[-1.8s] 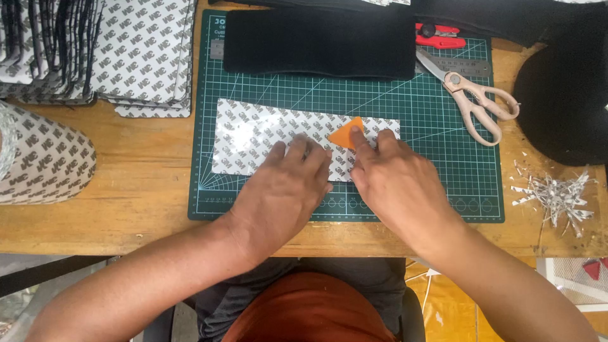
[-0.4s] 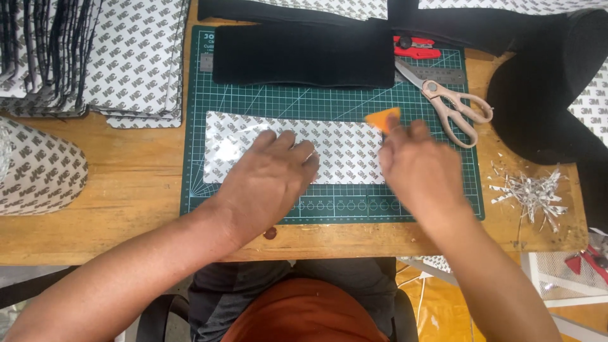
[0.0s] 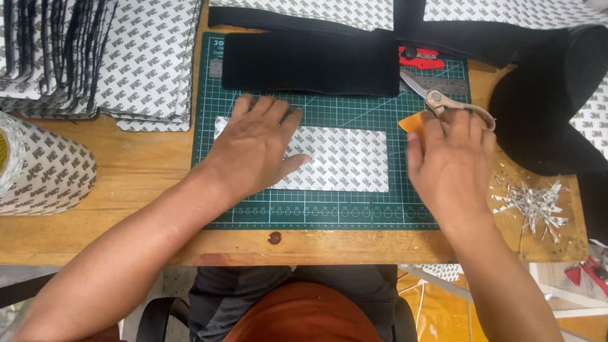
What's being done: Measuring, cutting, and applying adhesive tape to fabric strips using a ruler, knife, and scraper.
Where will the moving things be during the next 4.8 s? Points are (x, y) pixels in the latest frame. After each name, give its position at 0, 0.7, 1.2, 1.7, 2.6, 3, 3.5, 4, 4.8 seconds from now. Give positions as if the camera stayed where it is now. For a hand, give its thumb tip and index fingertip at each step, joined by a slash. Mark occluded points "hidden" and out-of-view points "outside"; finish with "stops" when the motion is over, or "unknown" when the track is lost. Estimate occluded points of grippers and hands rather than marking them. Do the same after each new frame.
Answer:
black fabric strip with white tape backing: (302, 157) (330, 144) (302, 169) (299, 170) (293, 169) (292, 170) (300, 171) stops
orange plastic scraper: (419, 129) (418, 136) (418, 136) (419, 146) (261, 162) (250, 161) (342, 187) (392, 197) (386, 165)
left hand: (308, 157)/(299, 112) (277, 132)/(299, 142) (277, 219)/(278, 183) (244, 219)/(260, 192) (273, 233)/(273, 202) (259, 224)/(261, 194) (256, 216)/(264, 199) (277, 239)/(287, 177) (349, 201)/(358, 166)
right hand: (414, 134)/(428, 115) (392, 159)/(403, 148) (429, 171)/(447, 144) (433, 169)/(451, 146) (286, 175)/(267, 153) (282, 174)/(254, 153) (379, 205)/(342, 179) (419, 221)/(394, 191) (396, 185)/(382, 162)

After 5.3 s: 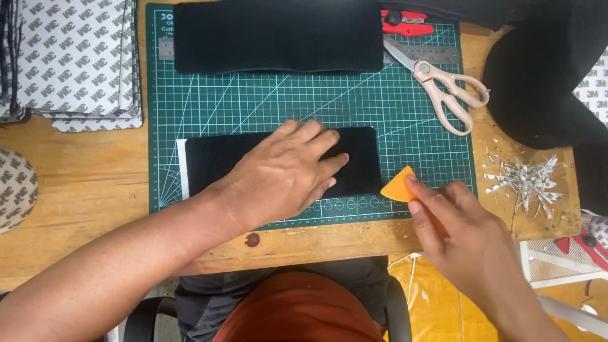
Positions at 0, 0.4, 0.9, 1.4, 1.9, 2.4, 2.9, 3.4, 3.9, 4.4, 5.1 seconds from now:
black fabric strip with white tape backing: (279, 166) (312, 182) (315, 181) (315, 186) (308, 168) (308, 162) (303, 157) (300, 171) (282, 167) (293, 164) (302, 155)
orange plastic scraper: (411, 192) (408, 168) (333, 139) (388, 217) (310, 155) (388, 200) (412, 125) (443, 112) (449, 117) (429, 129) (443, 121)
left hand: (333, 178)/(346, 153) (317, 149)/(288, 139) (282, 138)/(304, 110) (304, 160)/(279, 137) (285, 139)/(260, 110) (280, 151)/(257, 120) (275, 192)/(286, 148) (277, 161)/(261, 152) (265, 142)/(252, 142) (265, 138)/(250, 140) (224, 135)/(230, 118)
right hand: (416, 212)/(408, 181) (408, 184)/(406, 153) (337, 159)/(324, 133) (396, 246)/(383, 207) (316, 173)/(298, 145) (398, 221)/(376, 190) (404, 143)/(415, 100) (443, 115)/(435, 96) (437, 123)/(417, 121) (392, 152)/(420, 163) (409, 143)/(418, 136)

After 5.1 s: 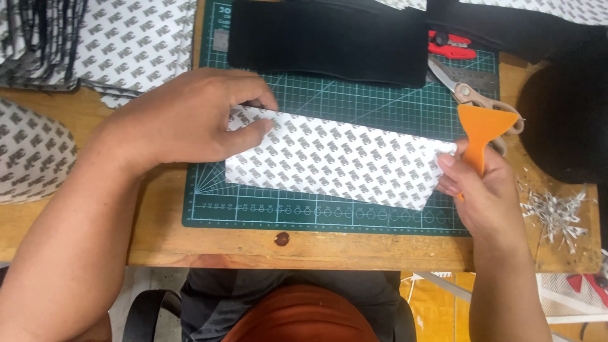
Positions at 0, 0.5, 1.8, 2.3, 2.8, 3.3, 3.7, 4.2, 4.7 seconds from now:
black fabric strip with white tape backing: (337, 159) (341, 151) (357, 127) (334, 162) (332, 165) (336, 162) (337, 161) (331, 160) (337, 157)
orange plastic scraper: (479, 141) (477, 140) (521, 141) (486, 140) (354, 145) (420, 157) (382, 183) (299, 177) (351, 169)
left hand: (270, 128)/(274, 114) (266, 123)/(261, 119) (276, 111)/(274, 108) (289, 157)/(289, 142) (303, 186)/(316, 151) (302, 181)/(308, 152) (298, 185)/(308, 152) (287, 125)/(300, 112) (296, 175)/(278, 170)
right hand: (442, 159)/(452, 154) (447, 153)/(460, 158) (470, 156)/(480, 161) (487, 154)/(479, 133) (365, 167)/(345, 140) (434, 186)/(416, 157) (402, 210)/(375, 180) (327, 202)/(298, 174) (376, 195)/(344, 167)

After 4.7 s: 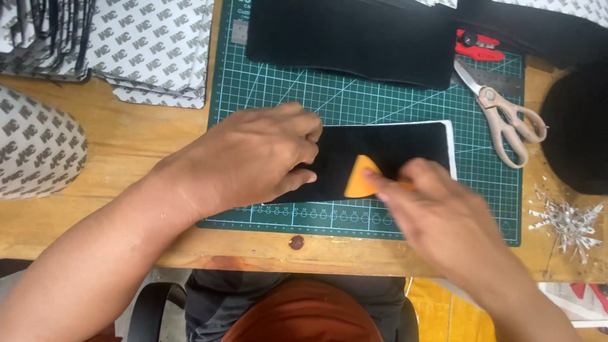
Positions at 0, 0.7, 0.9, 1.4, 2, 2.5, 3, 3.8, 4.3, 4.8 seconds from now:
black fabric strip with white tape backing: (356, 161) (336, 163) stops
orange plastic scraper: (377, 181) (481, 137) (484, 138) (484, 137) (492, 146) stops
stack of black fabric strips: (351, 40) (351, 40) (351, 40) (351, 40) (351, 40) (351, 40) (360, 35) outside outside outside
steel ruler: (496, 81) (496, 81) (496, 81) (496, 81) (496, 81) (496, 81) (496, 81) (496, 81) (496, 81) (369, 59)
left hand: (314, 180)/(295, 174) (352, 202)/(375, 162) (351, 203)/(362, 170) (362, 193)/(349, 177) (368, 188)/(365, 174) (341, 106)/(344, 59) (334, 63)/(349, 47) (312, 23)/(355, 1) outside (357, 70)/(351, 61)
right hand: (395, 203)/(362, 172) (470, 143)/(474, 133) (469, 145)/(472, 132) (479, 131)/(487, 130) (517, 124)/(525, 118) (513, 128)/(525, 123) (482, 131)/(500, 115) (496, 19)/outside (485, 7)/outside (486, 104)/(490, 84)

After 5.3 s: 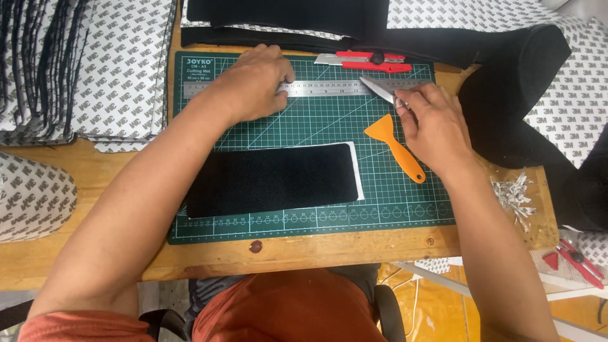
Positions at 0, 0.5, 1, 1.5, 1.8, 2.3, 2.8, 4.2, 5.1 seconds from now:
orange plastic scraper: (394, 145) (383, 134) (394, 118) (407, 134) stops
steel ruler: (304, 88) (306, 92) (308, 96) (308, 99) (307, 98) (306, 99) (307, 99) (304, 111) (312, 111)
left hand: (285, 100)/(290, 84) (292, 111)/(291, 84) (285, 112)/(291, 94) (293, 117)/(284, 101) (293, 118)/(286, 95) (301, 118)/(290, 98) (303, 114)/(299, 97) (249, 225)/(242, 196) (247, 240)/(232, 204)
right hand: (401, 109)/(397, 92) (377, 136)/(392, 99) (391, 125)/(393, 105) (373, 113)/(377, 90) (375, 112)/(376, 95) (375, 112)/(377, 95) (375, 112)/(378, 95) (294, 123)/(301, 104) (287, 130)/(296, 110)

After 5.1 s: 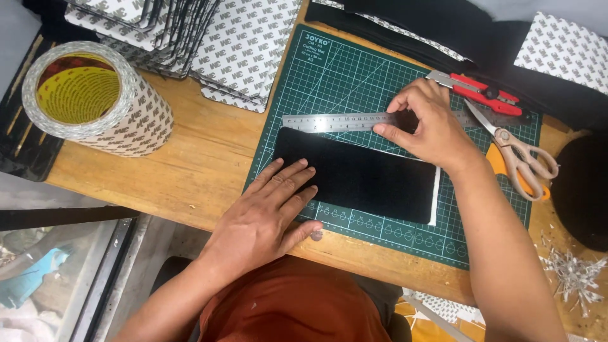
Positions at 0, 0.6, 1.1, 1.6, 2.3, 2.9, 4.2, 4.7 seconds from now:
steel ruler: (399, 121) (395, 119) (398, 106) (534, 74) (442, 242) (415, 229) stops
left hand: (325, 227)/(317, 187) (323, 227)/(317, 193) (323, 226)/(316, 194) (327, 236)/(327, 191) (394, 209)/(399, 191) (392, 207)/(415, 187) (410, 223)/(428, 186) (410, 223)/(431, 186)
right hand: (378, 132)/(393, 115) (377, 127)/(387, 108) (396, 104)/(395, 98) (501, 35)/(497, 56) (447, 219)/(460, 194) (402, 297)/(427, 272) (380, 314)/(407, 278) (380, 314)/(405, 276)

